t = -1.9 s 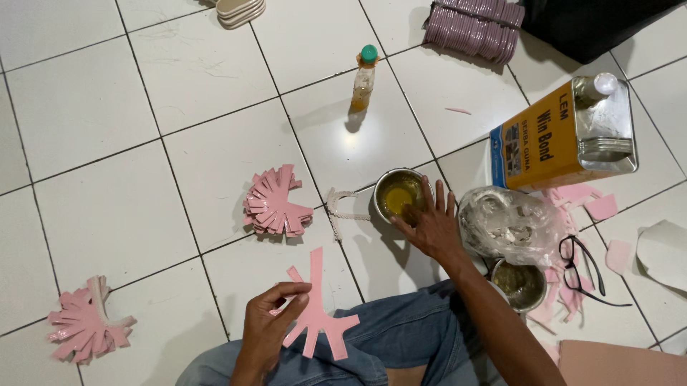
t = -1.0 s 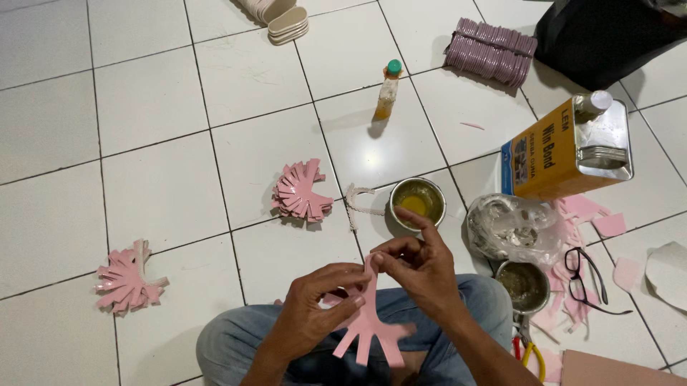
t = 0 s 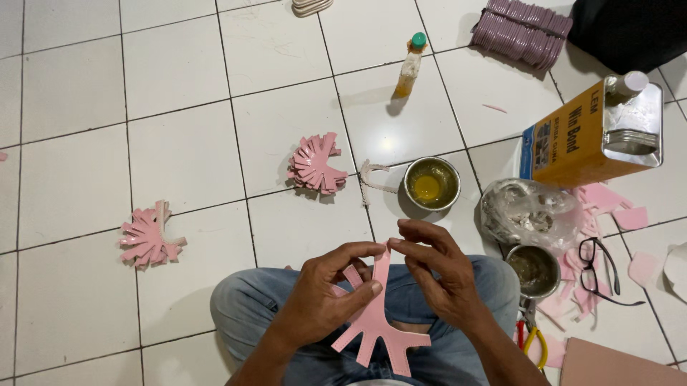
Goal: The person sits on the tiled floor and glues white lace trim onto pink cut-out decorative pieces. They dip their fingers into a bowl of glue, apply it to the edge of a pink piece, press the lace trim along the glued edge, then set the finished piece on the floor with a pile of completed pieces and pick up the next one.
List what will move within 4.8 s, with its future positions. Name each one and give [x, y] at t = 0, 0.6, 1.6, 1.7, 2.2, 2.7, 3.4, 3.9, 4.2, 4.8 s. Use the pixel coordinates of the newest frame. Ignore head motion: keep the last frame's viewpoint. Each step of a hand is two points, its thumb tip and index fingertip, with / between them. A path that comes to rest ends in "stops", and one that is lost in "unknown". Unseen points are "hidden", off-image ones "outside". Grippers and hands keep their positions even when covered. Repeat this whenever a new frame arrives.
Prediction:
pink cut-out piece with branching straps: [372, 316] [373, 319] [367, 315] [363, 310] [362, 262] [335, 252] [351, 240] [363, 247] [366, 248] [352, 250]
left hand: [380, 285]/[384, 249] [379, 289]/[383, 249] [370, 273]/[375, 242] [365, 271]/[370, 240] [350, 278]/[314, 222] [332, 266]/[326, 240] [352, 253]/[344, 223] [364, 265]/[355, 231] [364, 265]/[358, 230] [368, 275]/[311, 216]
right hand: [410, 261]/[395, 245] [412, 272]/[393, 255] [400, 316]/[385, 295] [417, 314]/[392, 297] [391, 286]/[405, 238] [416, 197]/[432, 181] [405, 252]/[392, 233] [401, 261]/[384, 240] [405, 277]/[379, 256] [397, 276]/[406, 237]

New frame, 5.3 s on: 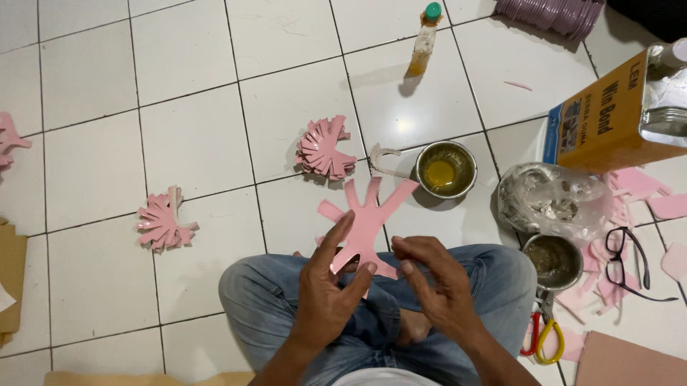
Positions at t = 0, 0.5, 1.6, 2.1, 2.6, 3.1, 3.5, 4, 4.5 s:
pink cut-out piece with branching straps: [363, 233] [374, 235] [380, 236] [389, 229] [386, 231] [382, 230] [368, 219] [373, 233] [378, 303]
left hand: [370, 266]/[351, 217] [374, 278]/[360, 216] [374, 273]/[368, 214] [374, 272]/[372, 221] [366, 272]/[373, 217] [361, 268]/[365, 212] [354, 257]/[352, 202] [362, 281]/[348, 231] [376, 280]/[383, 222]
right hand: [403, 266]/[396, 240] [409, 270]/[387, 249] [395, 298]/[400, 263] [406, 278]/[396, 247] [406, 278]/[379, 258] [404, 299]/[377, 279] [403, 310]/[380, 285] [443, 218]/[456, 185] [415, 236]/[417, 192]

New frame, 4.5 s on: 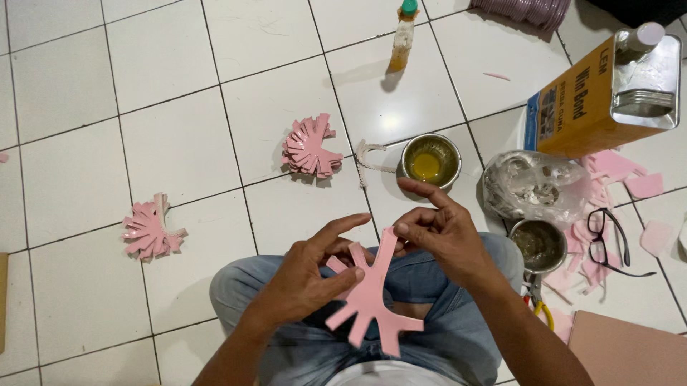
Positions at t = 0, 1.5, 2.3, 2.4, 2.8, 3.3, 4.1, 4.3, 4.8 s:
pink cut-out piece with branching straps: [368, 295] [337, 279] [341, 275] [343, 277] [351, 279] [361, 277] [376, 278] [374, 283] [375, 289]
white lace trim strip: hidden hidden hidden hidden [596, 170] [584, 207] [595, 200] [605, 208] [554, 224]
yellow Win Bond glue can: [602, 95] [602, 95] [592, 106] stops
left hand: [365, 272]/[369, 215] [325, 258]/[313, 219] [333, 257]/[320, 220] [335, 259]/[322, 219] [342, 259]/[327, 220] [351, 262]/[335, 221] [367, 262]/[351, 217] [366, 265]/[352, 219] [367, 272]/[354, 224]
right hand: [402, 227]/[402, 185] [607, 167]/[643, 150] [602, 123]/[616, 117] [602, 124]/[612, 123] [577, 168]/[601, 178] [596, 202]/[576, 221] [591, 196]/[618, 206] [615, 207]/[636, 213] [555, 227]/[604, 208]

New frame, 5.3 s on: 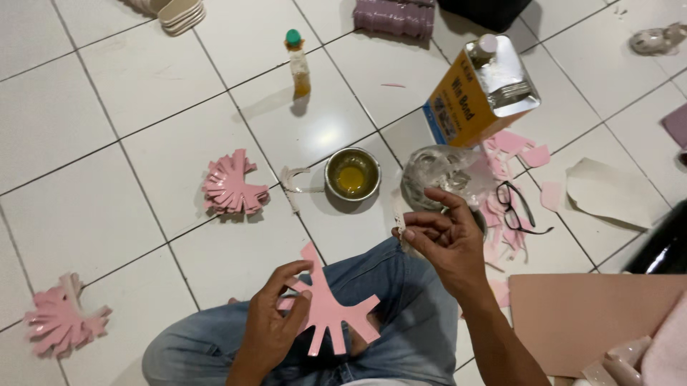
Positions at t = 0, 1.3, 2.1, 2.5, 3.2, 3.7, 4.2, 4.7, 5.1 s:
pink cut-out piece with branching straps: [323, 306] [287, 268] [287, 278] [289, 285] [289, 297] [295, 298] [300, 268] [304, 282] [291, 291]
white lace trim strip: [401, 223] [278, 256] [282, 262] [278, 266] [272, 269] [286, 278] [283, 257] [289, 273] [292, 283]
left hand: [308, 296]/[309, 267] [262, 261]/[265, 244] [260, 266]/[269, 254] [260, 268]/[270, 261] [268, 273]/[275, 265] [268, 274]/[274, 267] [242, 263]/[252, 253] [292, 288]/[295, 264] [290, 289]/[287, 278]
right hand: [411, 234]/[427, 195] [278, 258]/[290, 223] [280, 265]/[294, 232] [292, 271]/[298, 239] [283, 279]/[270, 249] [299, 288]/[286, 231] [339, 256]/[346, 195] [338, 260]/[359, 202] [326, 284]/[347, 203]

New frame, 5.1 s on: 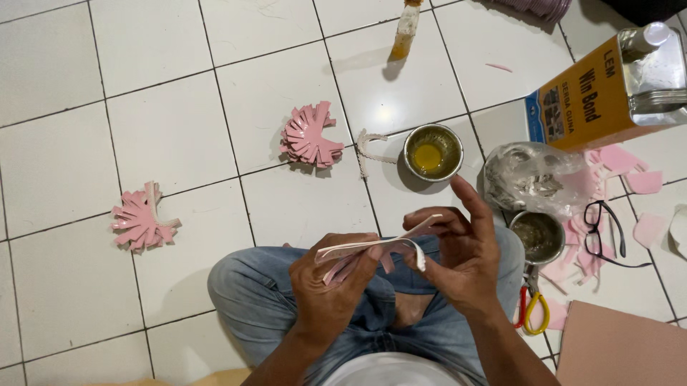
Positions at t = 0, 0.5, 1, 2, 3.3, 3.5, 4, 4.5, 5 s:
pink cut-out piece with branching straps: [376, 253] [386, 260] [377, 265] [386, 265] [386, 275] [387, 266] [377, 265] stops
white lace trim strip: [378, 246] [387, 252] [381, 248] [388, 258] [394, 265] [392, 257] [380, 251] stops
left hand: [378, 251]/[375, 239] [377, 259]/[374, 245] [365, 246]/[370, 240] [385, 268]/[379, 237] [384, 273]/[376, 240] [386, 264]/[380, 234] [373, 241]/[379, 243] [355, 238]/[358, 230] [333, 225]/[337, 203]
right hand: [409, 256]/[456, 179] [428, 240]/[462, 177] [429, 236]/[489, 188] [425, 266]/[461, 202] [437, 256]/[474, 191] [414, 263]/[441, 193] [399, 255]/[417, 197] [402, 257]/[420, 200] [404, 254]/[422, 202]

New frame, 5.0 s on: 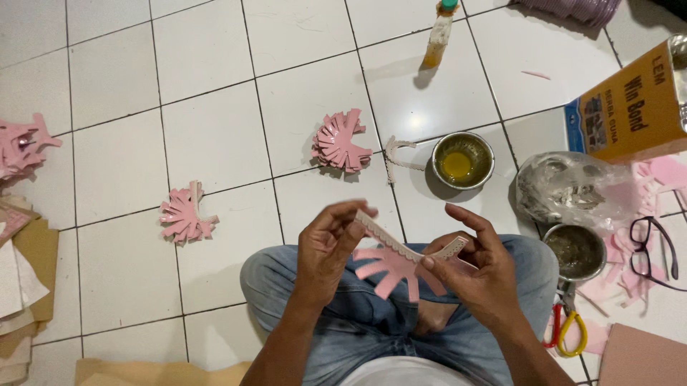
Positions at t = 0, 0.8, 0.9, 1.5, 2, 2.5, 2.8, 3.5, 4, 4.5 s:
pink cut-out piece with branching straps: [399, 266] [393, 272] [392, 269] [384, 228] [383, 232] [391, 234] [399, 239] [406, 235] [412, 228] [405, 230]
white lace trim strip: [406, 252] [404, 265] [403, 261] [400, 222] [404, 226] [407, 234] [409, 246] [413, 242] [421, 238] [412, 243]
left hand: [358, 227]/[364, 207] [385, 241]/[393, 235] [385, 236]/[392, 231] [369, 236]/[330, 181] [393, 248]/[341, 195] [380, 238]/[360, 190] [385, 238]/[379, 189] [388, 236]/[380, 196] [408, 259]/[408, 248] [399, 256]/[396, 265]
right hand: [428, 261]/[449, 209] [479, 282]/[460, 206] [480, 286]/[456, 215] [424, 258]/[451, 205] [404, 256]/[431, 203] [412, 253]/[423, 211] [412, 255]/[423, 211] [412, 251]/[431, 208] [415, 243]/[437, 203] [457, 229]/[478, 199]

